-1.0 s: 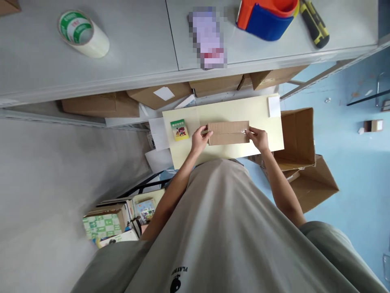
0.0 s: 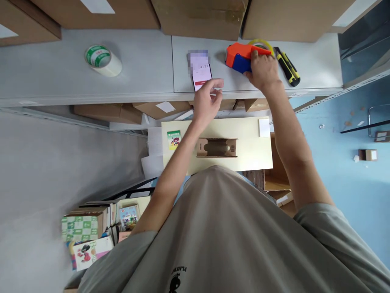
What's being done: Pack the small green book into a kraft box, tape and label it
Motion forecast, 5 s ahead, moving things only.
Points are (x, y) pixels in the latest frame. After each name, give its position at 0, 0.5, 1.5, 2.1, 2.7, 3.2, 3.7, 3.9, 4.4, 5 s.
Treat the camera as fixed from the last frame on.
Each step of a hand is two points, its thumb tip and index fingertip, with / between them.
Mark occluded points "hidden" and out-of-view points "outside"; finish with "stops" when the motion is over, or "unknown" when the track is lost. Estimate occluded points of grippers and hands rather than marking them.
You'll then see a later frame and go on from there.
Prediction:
orange and blue tape dispenser: (247, 57) (232, 125) (209, 151) (210, 153) (211, 159) (221, 150) (212, 150) (213, 150) (212, 153) (207, 155)
left hand: (225, 88)/(224, 82) (223, 143)/(220, 140) (199, 155)/(199, 149) (197, 158)/(195, 148) (194, 159)/(197, 156) (193, 147)/(192, 152) (200, 146)/(197, 152) (202, 147)/(200, 148) (208, 161)/(198, 140) (215, 158)/(212, 146)
right hand: (233, 60)/(243, 52) (225, 134)/(226, 130) (212, 163)/(215, 153) (214, 164)/(216, 152) (212, 168)/(217, 157) (211, 158)/(233, 158) (205, 154)/(224, 156) (205, 155)/(224, 158) (202, 158)/(220, 157) (195, 162)/(211, 153)

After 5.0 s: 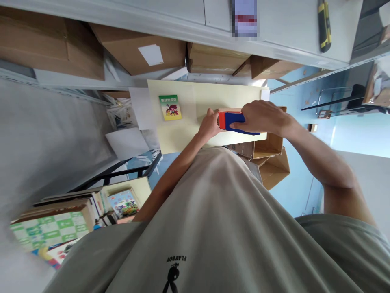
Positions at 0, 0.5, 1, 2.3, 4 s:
orange and blue tape dispenser: (239, 122) (251, 120) (248, 117) (256, 119) (295, 17)
left hand: (228, 129)/(224, 116) (222, 127)/(222, 117) (234, 127)/(232, 107) (226, 128)/(221, 107) (220, 117)/(213, 122)
right hand: (226, 130)/(238, 122) (240, 126)/(253, 123) (239, 125)/(247, 120) (254, 122)/(254, 122) (248, 114)/(251, 108)

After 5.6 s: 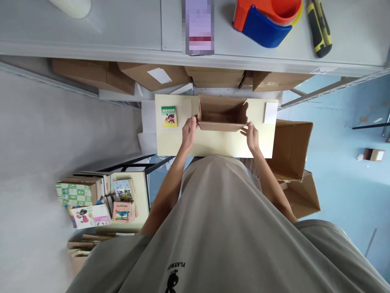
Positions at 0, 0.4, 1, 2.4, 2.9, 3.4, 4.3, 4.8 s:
small kraft cardboard box: (222, 114) (222, 121) stops
white translucent wrapping sheet: (149, 116) (149, 116) (149, 116) (167, 112) (168, 114) (167, 113) (219, 121) (220, 127)
left hand: (193, 117)/(198, 117) (201, 123)/(200, 125) (159, 120)/(161, 122) (171, 121)/(169, 121) (173, 121)/(172, 122) (173, 126)/(174, 120) (211, 119)/(219, 119) (212, 123)/(220, 123)
right hand: (251, 121)/(241, 124) (243, 122)/(242, 133) (198, 139)/(199, 136) (166, 120)/(166, 120) unknown

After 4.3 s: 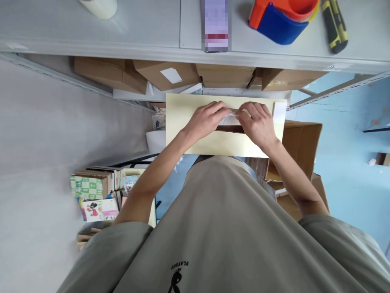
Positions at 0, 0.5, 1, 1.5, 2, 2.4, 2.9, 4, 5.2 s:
small kraft cardboard box: (230, 125) (230, 125) (230, 125) (232, 118) (231, 120) (231, 121) (228, 122) (226, 113) (226, 113)
orange and blue tape dispenser: (283, 19) (283, 19) (283, 19) (283, 19) (283, 19) (283, 19) (283, 19) (278, 14) (231, 120)
white translucent wrapping sheet: (230, 116) (229, 124) (230, 120) (230, 120) hidden hidden hidden hidden hidden
left hand: (223, 114)/(231, 114) (221, 121)/(228, 120) (207, 124)/(205, 115) (219, 129)/(218, 118) (215, 122)/(216, 116) (212, 121)/(214, 117) (209, 122)/(211, 121) (268, 35)/(262, 41) (228, 117)/(228, 106)
right hand: (239, 116)/(233, 113) (239, 122)/(234, 121) (258, 125)/(256, 121) (242, 130)/(241, 124) (247, 125)/(243, 123) (246, 126)/(242, 123) (244, 127)/(240, 125) (264, 30)/(278, 15) (231, 135)/(236, 124)

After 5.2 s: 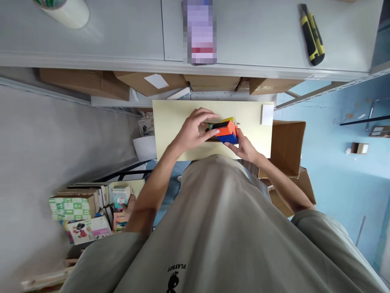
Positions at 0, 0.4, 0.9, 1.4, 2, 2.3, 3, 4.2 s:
small kraft cardboard box: (212, 129) (212, 129) (212, 129) (212, 129) (212, 129) (212, 129) (212, 129) (202, 134)
orange and blue tape dispenser: (224, 131) (229, 131) (238, 131) (237, 134) (235, 140) (241, 146) (229, 135) (220, 136)
left hand: (221, 131)/(219, 119) (221, 134)/(221, 126) (223, 136)/(226, 136) (227, 131)/(226, 132) (222, 130)/(217, 131) (208, 129)/(204, 133) (196, 127)/(194, 131) (217, 140)/(211, 126)
right hand: (224, 145)/(228, 132) (228, 146)/(231, 134) (237, 144)/(237, 131) (237, 150)/(237, 132) (234, 151)/(238, 141) (236, 152)/(250, 149) (216, 140)/(235, 142) (202, 144)/(219, 142)

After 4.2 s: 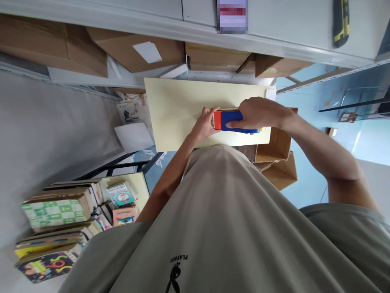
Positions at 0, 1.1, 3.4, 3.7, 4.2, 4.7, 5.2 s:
small kraft cardboard box: (224, 119) (228, 118) (213, 110) (211, 113) stops
orange and blue tape dispenser: (235, 121) (251, 117) hidden (234, 133) (238, 151) (245, 150) (239, 140)
left hand: (226, 126)/(219, 111) (215, 126)/(214, 115) (200, 123)/(192, 118) (195, 137)/(193, 131) (224, 156)/(225, 147) (237, 154)/(233, 153) (224, 137)/(222, 139)
right hand: (223, 130)/(238, 127) (240, 126)/(250, 121) unknown

